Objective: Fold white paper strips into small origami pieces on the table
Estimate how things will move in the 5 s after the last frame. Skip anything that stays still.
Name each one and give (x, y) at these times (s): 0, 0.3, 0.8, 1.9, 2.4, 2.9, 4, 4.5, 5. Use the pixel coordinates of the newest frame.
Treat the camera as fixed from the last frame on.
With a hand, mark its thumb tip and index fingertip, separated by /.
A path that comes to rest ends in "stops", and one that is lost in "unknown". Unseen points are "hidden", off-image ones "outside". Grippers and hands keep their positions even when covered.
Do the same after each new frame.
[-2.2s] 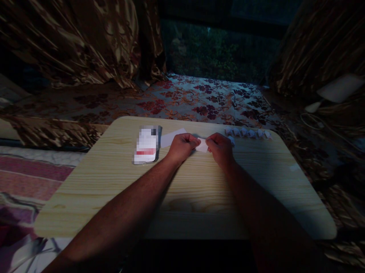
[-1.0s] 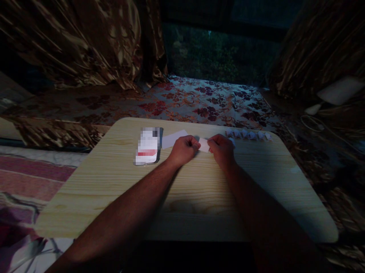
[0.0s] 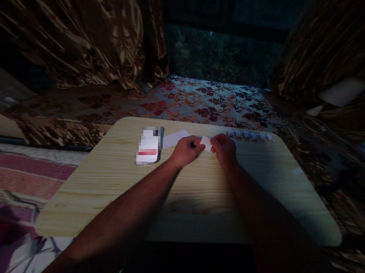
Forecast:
left hand: (205, 146)/(201, 148) (204, 144)/(200, 147) (203, 145)/(199, 147) (204, 145)/(202, 146) (201, 142)/(201, 143) (202, 141)/(201, 143) (205, 147)/(202, 140) (207, 148)/(204, 141) (207, 150)/(205, 141)
right hand: (212, 140)/(212, 143) (212, 139)/(212, 143) (211, 139)/(211, 142) (209, 143)/(208, 144) stops

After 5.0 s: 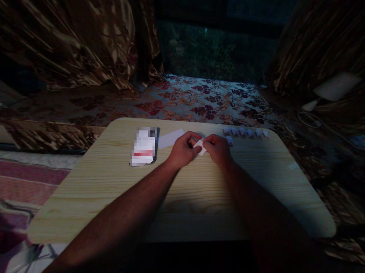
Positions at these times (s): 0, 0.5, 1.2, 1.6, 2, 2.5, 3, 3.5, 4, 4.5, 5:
left hand: (203, 149)/(201, 140) (204, 150)/(201, 139) (204, 150)/(202, 140) (203, 150)/(202, 140) (203, 151)/(202, 140) (202, 148)/(202, 140) (202, 146)/(200, 139) (200, 144)/(197, 136) (198, 142)/(195, 134) (197, 140)/(194, 134) (199, 143)/(197, 137)

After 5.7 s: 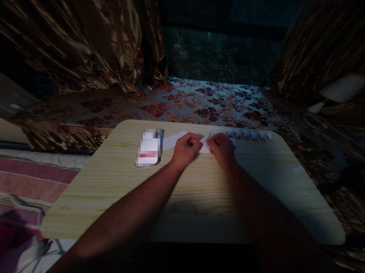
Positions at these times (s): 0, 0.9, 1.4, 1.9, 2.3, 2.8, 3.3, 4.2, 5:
right hand: (207, 140)/(211, 143) (208, 140)/(208, 134) (209, 144)/(206, 141) (212, 144)/(210, 142) (207, 145)/(208, 144) (208, 146)/(207, 138) (208, 144)/(209, 146) stops

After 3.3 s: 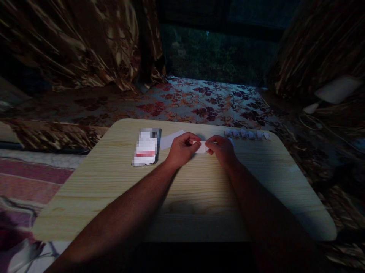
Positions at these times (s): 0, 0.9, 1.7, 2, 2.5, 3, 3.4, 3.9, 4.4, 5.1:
left hand: (202, 144)/(200, 142) (202, 145)/(199, 143) (200, 143)/(198, 142) (199, 142)/(197, 141) (196, 141)/(195, 139) (195, 139)/(192, 137) (197, 141)/(195, 140) (199, 142)/(196, 141) (197, 139)/(195, 137) (198, 140)/(197, 138)
right hand: (206, 143)/(206, 145) (204, 143)/(204, 146) (204, 142)/(204, 146) (204, 142)/(204, 145) (209, 138)/(210, 138) (215, 133)/(214, 138) (207, 138)/(206, 138) (207, 138)/(206, 141) (203, 143)/(205, 147) (205, 142)/(206, 144)

